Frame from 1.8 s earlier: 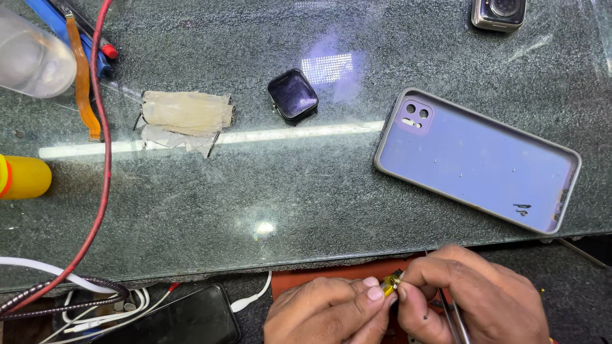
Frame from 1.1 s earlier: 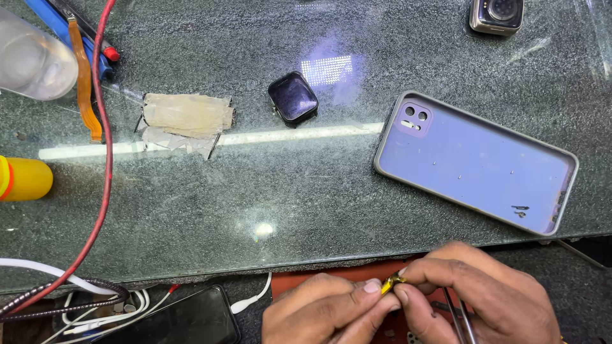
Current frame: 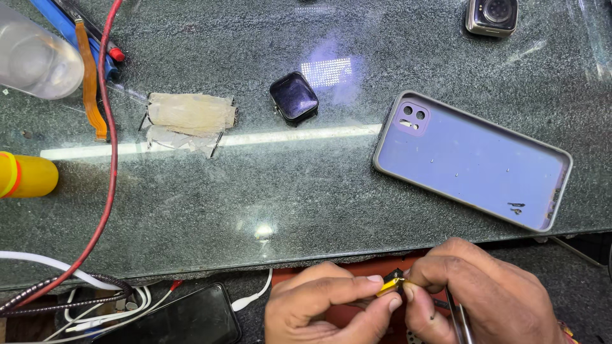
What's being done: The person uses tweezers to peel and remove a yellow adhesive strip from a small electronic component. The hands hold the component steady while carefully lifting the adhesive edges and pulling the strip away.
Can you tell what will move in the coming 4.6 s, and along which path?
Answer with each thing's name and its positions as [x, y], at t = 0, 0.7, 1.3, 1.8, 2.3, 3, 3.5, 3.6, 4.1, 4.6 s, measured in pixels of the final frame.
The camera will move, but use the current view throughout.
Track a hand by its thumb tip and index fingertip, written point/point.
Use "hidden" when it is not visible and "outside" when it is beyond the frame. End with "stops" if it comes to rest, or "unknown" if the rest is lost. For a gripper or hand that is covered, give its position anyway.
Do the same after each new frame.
metal tweezers: [457, 315] [453, 312] [463, 314] [469, 313] [469, 315] [472, 314] [460, 310] [460, 310] [453, 317] [450, 318]
yellow adhesive strip: [400, 281] [398, 281] [403, 287] [410, 293] [410, 299] [407, 294] [407, 288] [409, 290] [403, 290] [400, 297]
left hand: [391, 299]/[378, 282] [398, 305]/[382, 289] [392, 305]/[381, 284] [394, 303]/[383, 284] [391, 309]/[389, 286] [392, 306]/[387, 280] [386, 301]/[380, 276] [385, 298]/[376, 268] [393, 309]/[390, 285] [395, 312]/[392, 292]
right hand: [407, 289]/[419, 285] [404, 285]/[412, 279] [418, 300]/[424, 293] [420, 310]/[416, 278] [420, 308]/[414, 298] [421, 309]/[411, 290] [412, 302]/[410, 290] [410, 303]/[409, 295] [407, 302]/[407, 292] [400, 308]/[398, 295]

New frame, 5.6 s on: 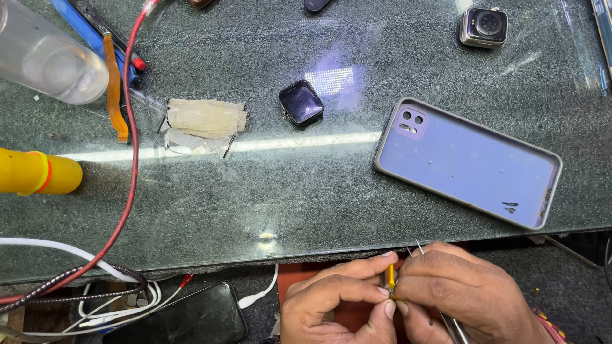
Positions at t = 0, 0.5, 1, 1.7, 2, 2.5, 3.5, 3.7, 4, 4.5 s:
metal tweezers: [448, 319] [455, 306] [448, 306] [448, 306] [455, 306] [445, 301] [458, 302] stops
yellow adhesive strip: [396, 296] hidden hidden hidden hidden hidden [401, 285] stops
left hand: [393, 301]/[385, 293] [394, 299]/[386, 292] [395, 299]/[387, 291] [392, 298]/[383, 289] [398, 298]/[387, 290] [399, 299]/[389, 292] [398, 298]/[380, 276] [393, 294]/[377, 276] [385, 292]/[363, 259] [389, 297]/[363, 244]
right hand: [400, 305]/[395, 290] [408, 307]/[402, 279] [404, 301]/[400, 294] [405, 301]/[395, 287] [403, 297]/[395, 280] [403, 295]/[399, 288] [409, 289]/[405, 283] [410, 283]/[405, 279] [411, 299]/[397, 279] [406, 287]/[403, 284]

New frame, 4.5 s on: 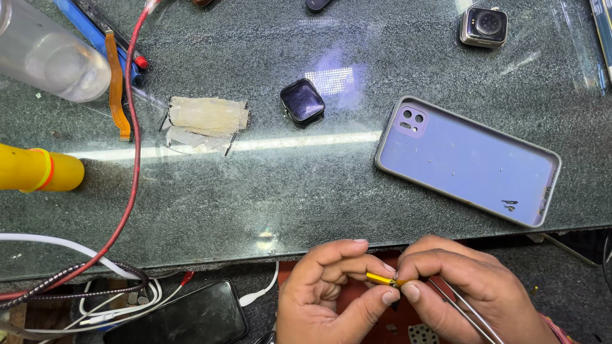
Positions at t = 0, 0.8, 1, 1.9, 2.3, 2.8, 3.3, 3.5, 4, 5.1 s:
small yellow and silver battery: [381, 279] [384, 282] [386, 282] [387, 285] [397, 288] [388, 281] [396, 287] [394, 286] [385, 282] [378, 278]
yellow adhesive strip: [401, 284] [405, 289] [403, 285] [408, 289] [414, 280] [407, 275] [408, 277] [408, 276] [406, 278] [403, 283]
left hand: [389, 295]/[363, 243] [387, 297]/[374, 256] [386, 294]/[378, 273] [386, 295]/[386, 272] [405, 324]/[402, 271] [389, 293]/[394, 269] [394, 297]/[395, 274] [398, 301]/[392, 273] [390, 293]/[389, 267] [377, 283]/[379, 264]
right hand: [405, 286]/[402, 283] [410, 294]/[409, 288] [410, 294]/[401, 288] [411, 303]/[408, 288] [421, 294]/[413, 285] [416, 291]/[410, 283] [412, 290]/[408, 285] stops

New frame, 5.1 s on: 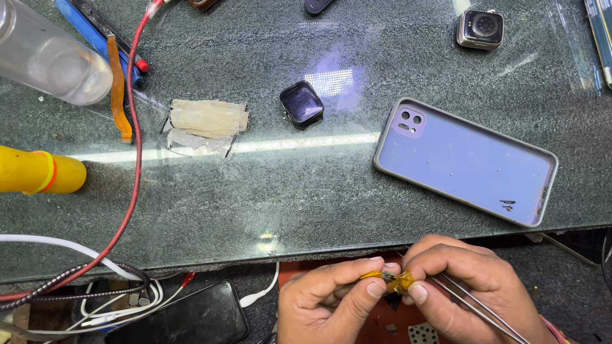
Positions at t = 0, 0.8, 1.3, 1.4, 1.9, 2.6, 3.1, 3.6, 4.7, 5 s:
small yellow and silver battery: [378, 277] [380, 276] [388, 282] stops
right hand: [410, 289]/[408, 288] [420, 293]/[416, 261] [421, 285]/[415, 292] [417, 282]/[413, 287] [420, 275]/[408, 285] [422, 286]/[413, 290] [423, 282]/[411, 287] [411, 290]/[406, 283] [410, 288]/[409, 280] [423, 280]/[422, 256]

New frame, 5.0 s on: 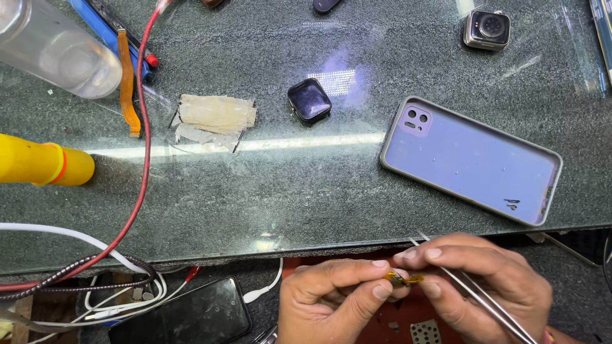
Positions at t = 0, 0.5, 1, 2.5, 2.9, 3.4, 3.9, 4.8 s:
small yellow and silver battery: [394, 278] [399, 280] [376, 263] [404, 280] [399, 277] [404, 281] stops
metal tweezers: [473, 292] [470, 287] [478, 291] [519, 285] [507, 302] [472, 298] [479, 297] [502, 296]
yellow adhesive strip: [415, 279] hidden hidden [449, 232] [451, 255] [455, 285] [461, 285] [461, 279]
left hand: [382, 286]/[385, 268] [391, 292]/[390, 269] [366, 271]/[369, 250] [395, 286]/[392, 283] [391, 284]/[383, 269] [399, 285]/[393, 281] stops
right hand: [429, 277]/[428, 254] [418, 300]/[419, 282] [445, 284]/[438, 278] [450, 245]/[460, 229] [432, 272]/[455, 267] [427, 291]/[460, 286] [427, 282]/[464, 280] [431, 277]/[457, 272]

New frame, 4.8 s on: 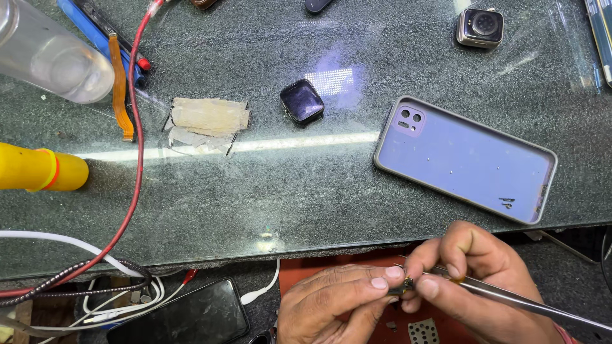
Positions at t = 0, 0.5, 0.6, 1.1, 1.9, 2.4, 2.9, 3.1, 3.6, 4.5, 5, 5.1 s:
small yellow and silver battery: [401, 287] [394, 285] [390, 280] [386, 270] [392, 283] [402, 288] [401, 291] [404, 294] [406, 294] [395, 289] stops
metal tweezers: [497, 295] [489, 296] [486, 297] [470, 296] [460, 298] [462, 299] [459, 299] [461, 301] [458, 300] [466, 302] stops
yellow adhesive strip: [457, 279] [428, 284] hidden hidden hidden hidden hidden hidden hidden hidden hidden hidden
left hand: [392, 288]/[383, 282] [383, 304]/[375, 266] [376, 291]/[373, 271] [370, 278]/[361, 270] [393, 302]/[381, 284] [406, 309]/[395, 291] [404, 310]/[391, 292] [411, 316]/[396, 299] [412, 314]/[398, 299] [400, 303]/[383, 288] stops
right hand: [427, 277]/[453, 271] [431, 293]/[444, 287] [421, 293]/[429, 283] [417, 292]/[424, 266] [415, 286]/[412, 268] [415, 290]/[414, 272] [418, 291]/[416, 274] [415, 295]/[416, 278] [416, 292]/[417, 281] [414, 299]/[407, 287] stops

